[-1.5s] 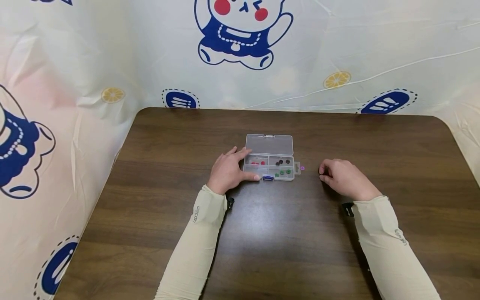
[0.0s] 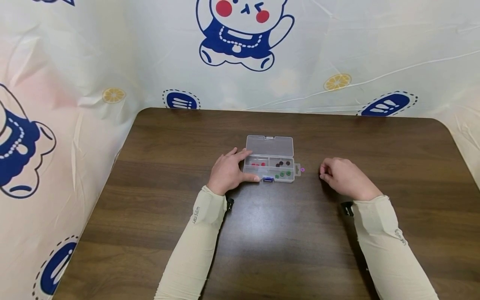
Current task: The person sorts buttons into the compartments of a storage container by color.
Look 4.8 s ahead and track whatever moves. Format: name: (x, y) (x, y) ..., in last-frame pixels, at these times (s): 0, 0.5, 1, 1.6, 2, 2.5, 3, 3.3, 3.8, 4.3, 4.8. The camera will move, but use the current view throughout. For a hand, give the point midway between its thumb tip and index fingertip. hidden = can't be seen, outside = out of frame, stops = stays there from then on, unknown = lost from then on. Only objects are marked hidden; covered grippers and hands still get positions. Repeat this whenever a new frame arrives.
purple button: (320, 174) (316, 170) (313, 167) hidden hidden hidden hidden hidden hidden (265, 172) (265, 173)
right hand: (316, 176) (311, 170) (308, 167) (299, 166) (291, 167) (285, 168) (277, 169) (272, 170) (265, 172) (260, 172) (261, 171)

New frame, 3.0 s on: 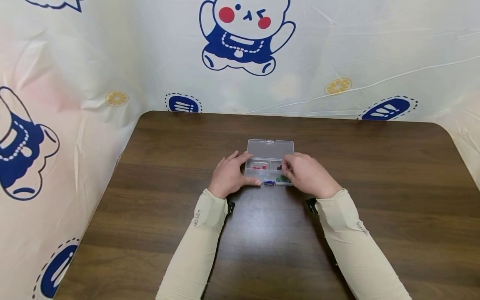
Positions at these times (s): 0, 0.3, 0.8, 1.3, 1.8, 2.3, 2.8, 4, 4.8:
right hand: (278, 172) (273, 173) (266, 175) (261, 175) (262, 174) (268, 172) (282, 168) (311, 173) (317, 176)

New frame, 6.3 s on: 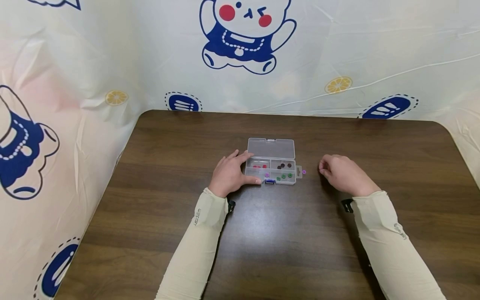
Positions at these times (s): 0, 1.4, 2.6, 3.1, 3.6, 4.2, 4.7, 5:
purple button: (319, 170) hidden hidden hidden (267, 172) (263, 174) stops
right hand: (315, 171) (298, 168) (278, 170) (268, 173) (261, 173) stops

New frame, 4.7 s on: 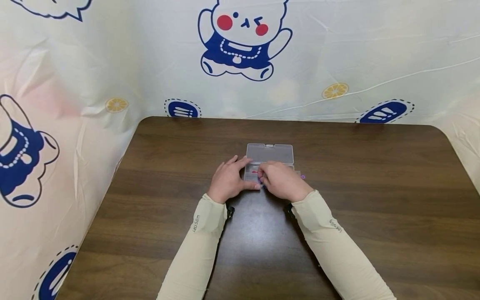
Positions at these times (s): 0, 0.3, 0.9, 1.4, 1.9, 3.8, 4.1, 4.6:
right hand: (255, 178) (257, 177) (268, 174) (281, 173) (292, 172) (297, 177) stops

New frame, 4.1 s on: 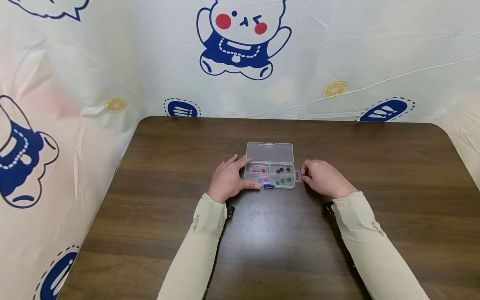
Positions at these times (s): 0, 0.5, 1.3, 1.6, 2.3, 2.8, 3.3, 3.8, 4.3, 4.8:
right hand: (297, 176) (297, 177) (298, 177) (299, 177) (298, 173) (293, 172) (287, 173) (281, 174) (274, 174) (268, 175)

